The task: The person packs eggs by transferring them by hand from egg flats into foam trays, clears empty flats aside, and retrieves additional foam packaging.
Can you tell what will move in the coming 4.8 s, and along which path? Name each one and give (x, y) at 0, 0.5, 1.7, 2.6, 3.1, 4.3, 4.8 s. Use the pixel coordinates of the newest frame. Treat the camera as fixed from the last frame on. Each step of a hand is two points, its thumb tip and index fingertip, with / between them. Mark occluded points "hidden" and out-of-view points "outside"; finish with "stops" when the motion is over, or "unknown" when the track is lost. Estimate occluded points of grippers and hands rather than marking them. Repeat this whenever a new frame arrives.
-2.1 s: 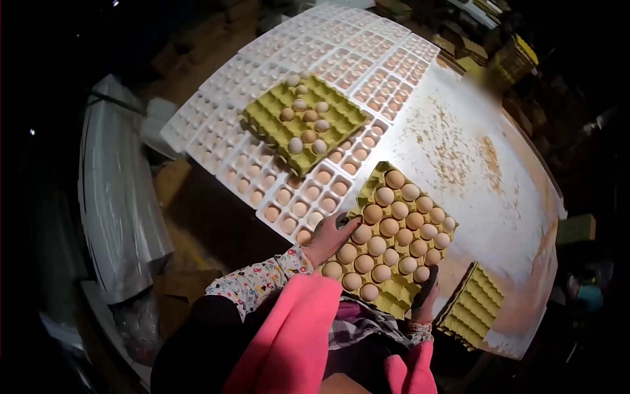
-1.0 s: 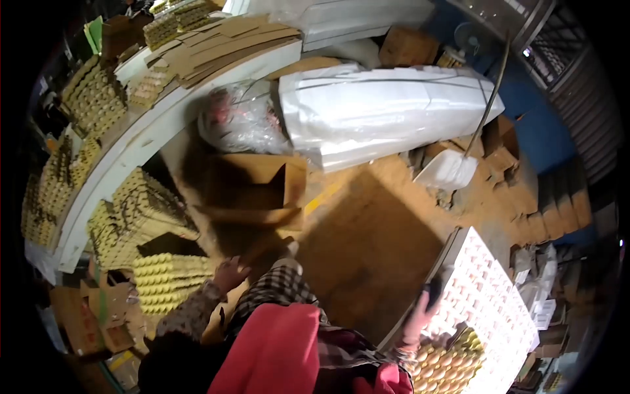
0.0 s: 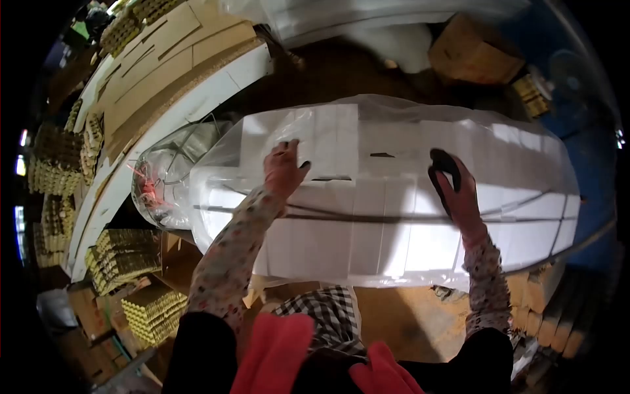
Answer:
large clear plastic bag of foam trays: (384, 192) (392, 167) (391, 204) stops
short stack of white foam trays: (394, 148) (394, 148) (350, 95) outside outside outside hidden
left hand: (307, 168)/(296, 140) (274, 47)/(266, 45) (178, 97)/(196, 102) outside outside outside outside
right hand: (436, 177)/(437, 159) (414, 134)/(405, 134) (547, 113)/(514, 95) outside outside outside outside

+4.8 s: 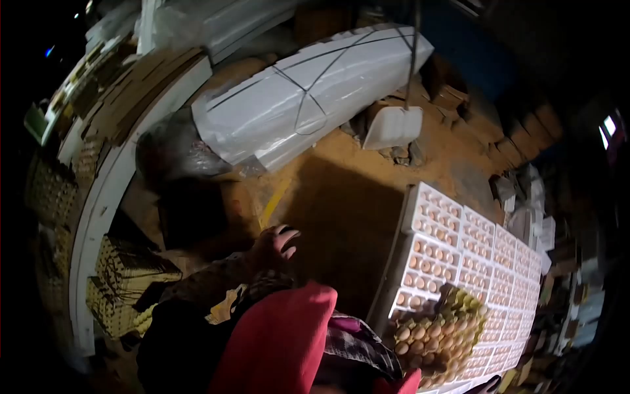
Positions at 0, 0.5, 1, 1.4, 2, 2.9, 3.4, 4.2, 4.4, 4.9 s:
large clear plastic bag of foam trays: (310, 94) (310, 94) (296, 106) (291, 111) (288, 105) (343, 106) stops
long strapped bundle of foam trays: (315, 103) (315, 103) (302, 111) (296, 119) (289, 111) (297, 108) (304, 102) (169, 107) (157, 116) (82, 263)
left hand: (294, 249)/(297, 232) (254, 141)/(242, 131) (201, 125)/(197, 138) (206, 164)/(206, 170) (183, 131)/(189, 136) (193, 162)/(189, 167) (211, 157)/(201, 163) (203, 190)/(190, 209) (246, 185)/(228, 209) (186, 187)/(153, 199)
right hand: (479, 356)/(480, 355) (397, 116)/(399, 114) (320, 65)/(322, 63) (247, 97)/(242, 89) (241, 67)/(243, 62) (293, 34)/(294, 31) (352, 28)/(355, 25) (212, 0)/outside (170, 13)/(172, 15) unknown

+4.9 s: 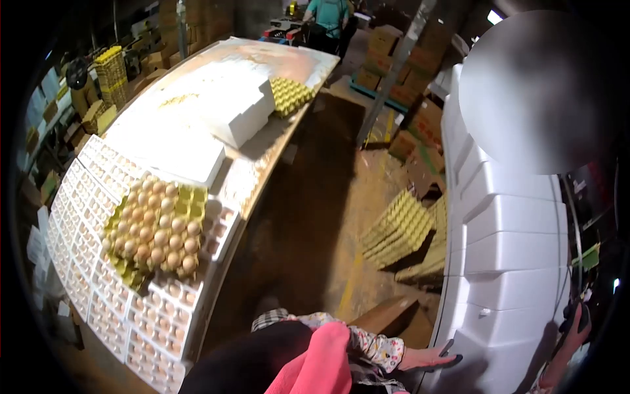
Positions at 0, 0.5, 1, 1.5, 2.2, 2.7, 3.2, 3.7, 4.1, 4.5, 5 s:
long strapped bundle of foam trays: (502, 266) (413, 91) (340, 41) (282, 31) (260, 68) stops
white foam egg tray: (187, 158) (187, 158) (187, 158) (187, 158) (187, 158) (187, 158) (183, 140) (172, 93) (171, 78) stops
white foam egg tray: hidden hidden hidden hidden hidden hidden (212, 112) (214, 136) (206, 169) (183, 164) (170, 156)
white foam egg tray: hidden hidden hidden hidden hidden hidden hidden (217, 93) (209, 108) (235, 150) (210, 160)
left hand: (429, 376)/(455, 353) (432, 160)/(421, 158) (364, 73)/(358, 77) (284, 42)/(280, 49) (303, 140)/(295, 133) (245, 170)/(227, 160) (212, 165)/(205, 153) (195, 142)/(186, 132) (220, 180)/(217, 177) (196, 178)/(193, 169) (207, 152)/(191, 152)
right hand: (579, 308)/(578, 305) (457, 63)/(452, 48) (356, 15)/(350, 13) (290, 22)/(290, 18) (327, 146)/(321, 137) (338, 88)/(340, 80) (232, 128)/(226, 111) (227, 140)/(215, 126) (233, 129)/(223, 112) (243, 185)/(228, 183) (231, 184)/(216, 187)

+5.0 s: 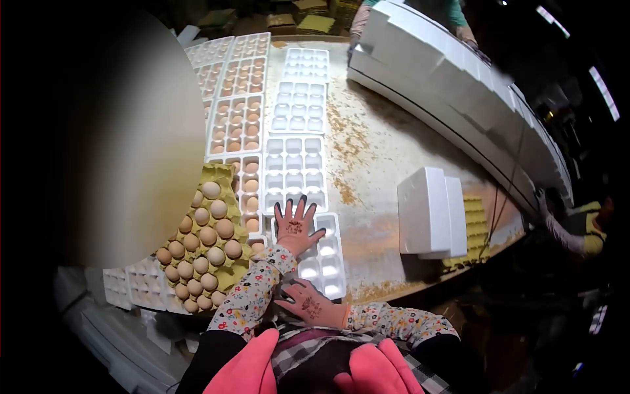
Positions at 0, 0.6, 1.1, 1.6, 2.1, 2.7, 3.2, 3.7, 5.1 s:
white foam egg tray: (299, 106) (295, 112) (287, 106) stops
white foam egg tray: hidden hidden hidden (391, 235) (390, 251) (363, 260) stops
white foam egg tray: hidden hidden hidden (430, 233) (409, 176) (353, 173) (358, 178) stops
egg: hidden hidden hidden hidden (181, 291) (181, 291) (181, 291) (160, 288) hidden
egg: hidden hidden hidden hidden (191, 305) (191, 305) (186, 308) (171, 309) hidden
egg: (218, 298) (218, 298) (218, 298) (218, 298) (218, 298) (218, 298) (215, 302) (235, 294) hidden
left hand: (324, 231)/(312, 206) (317, 230)/(311, 209) (317, 229)/(311, 208) (325, 250)/(317, 228) (375, 298)/(370, 282) (317, 325)/(311, 308) (185, 316)/(176, 302) (168, 297)/(158, 279) (208, 277)/(201, 257)
right hand: (293, 310)/(279, 294) (307, 82)/(316, 77) (357, 115)/(362, 93) (381, 273)/(398, 237) (408, 207)/(420, 175) (335, 201)/(342, 182) (217, 309)/(206, 295) (212, 287)/(210, 268) (237, 262)/(225, 245)

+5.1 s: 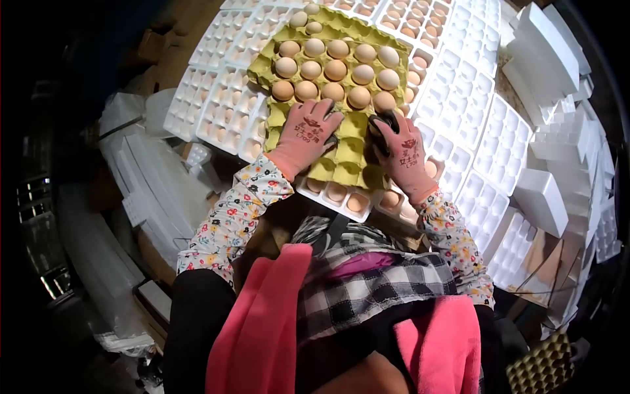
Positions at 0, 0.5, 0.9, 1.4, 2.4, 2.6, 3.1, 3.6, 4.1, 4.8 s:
egg: hidden (327, 121) (363, 100) hidden hidden hidden hidden hidden hidden hidden
egg: (385, 101) (391, 99) (390, 79) hidden hidden hidden hidden hidden hidden hidden
egg: (389, 56) (389, 56) (389, 56) (389, 56) (389, 56) (389, 56) (336, 44) hidden hidden hidden
left hand: (330, 140)/(339, 114) (319, 124)/(328, 106) (361, 96)/(362, 77) (360, 80)/(370, 65) (441, 116)/(449, 91) (367, 68)/(377, 46) (306, 44)/(313, 29) (304, 75)/(311, 55) (437, 86)/(441, 83) (440, 117)/(446, 96)
right hand: (385, 142)/(386, 117) (394, 109)/(402, 87) (394, 90)/(399, 63) (447, 158)/(465, 149) (470, 113)/(469, 104) (410, 73)/(417, 43) (331, 39)/(333, 25) (338, 65)/(347, 62) (470, 106)/(476, 103) (470, 86)/(473, 80)

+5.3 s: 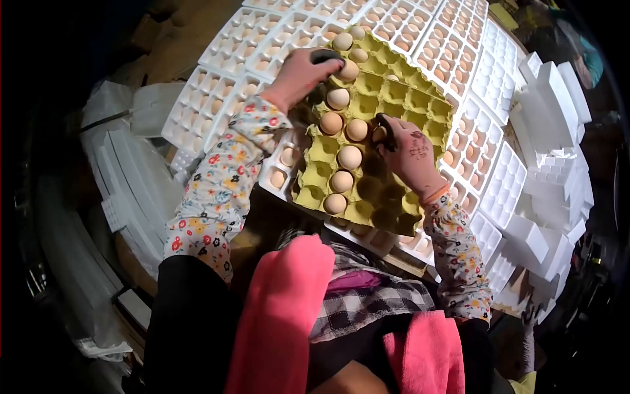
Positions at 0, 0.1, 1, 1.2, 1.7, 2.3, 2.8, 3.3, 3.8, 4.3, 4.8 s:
yellow egg flat: (374, 153) (374, 153) (374, 153) (374, 153) (374, 153) (374, 153) (374, 153) (374, 153) (374, 153) (376, 150) (206, 70)
egg: (380, 133) (395, 134) hidden hidden hidden hidden hidden hidden hidden hidden hidden
egg: (348, 70) (335, 66) hidden hidden hidden hidden hidden hidden hidden hidden hidden
egg: (338, 98) (338, 98) (306, 84) (339, 105) hidden hidden hidden hidden hidden hidden hidden
egg: (331, 123) (331, 123) (285, 112) (341, 127) hidden hidden hidden hidden hidden hidden hidden
egg: (356, 129) (356, 129) (356, 129) (367, 144) hidden hidden hidden hidden hidden hidden hidden
egg: (349, 157) (349, 157) (349, 157) (342, 164) (459, 245) hidden hidden hidden hidden hidden hidden
egg: (342, 181) (342, 181) (342, 181) (342, 181) (342, 181) (342, 181) (342, 181) (437, 216) (491, 238) hidden hidden
egg: (335, 203) (335, 203) (335, 203) (335, 203) (335, 203) (335, 203) (328, 202) (304, 192) (481, 239) hidden hidden
left hand: (333, 61)/(330, 61) (304, 39)/(319, 46) (310, 100)/(325, 81) (320, 133)/(343, 113) (462, 226)/(472, 217) (488, 260)/(498, 248) (352, 213)/(327, 192) (298, 199)/(293, 184) (482, 245)/(491, 230) (413, 221)/(413, 192) (242, 113)/(243, 71)
right hand: (381, 145)/(381, 116) (395, 131)/(395, 114) (347, 175)/(349, 154) (346, 180)/(353, 160) (455, 257)/(468, 247) (485, 261)/(489, 253) (456, 244)/(467, 230) (320, 189)/(327, 178) (492, 240)/(494, 238) (478, 244)/(490, 236) (412, 212)/(426, 194)

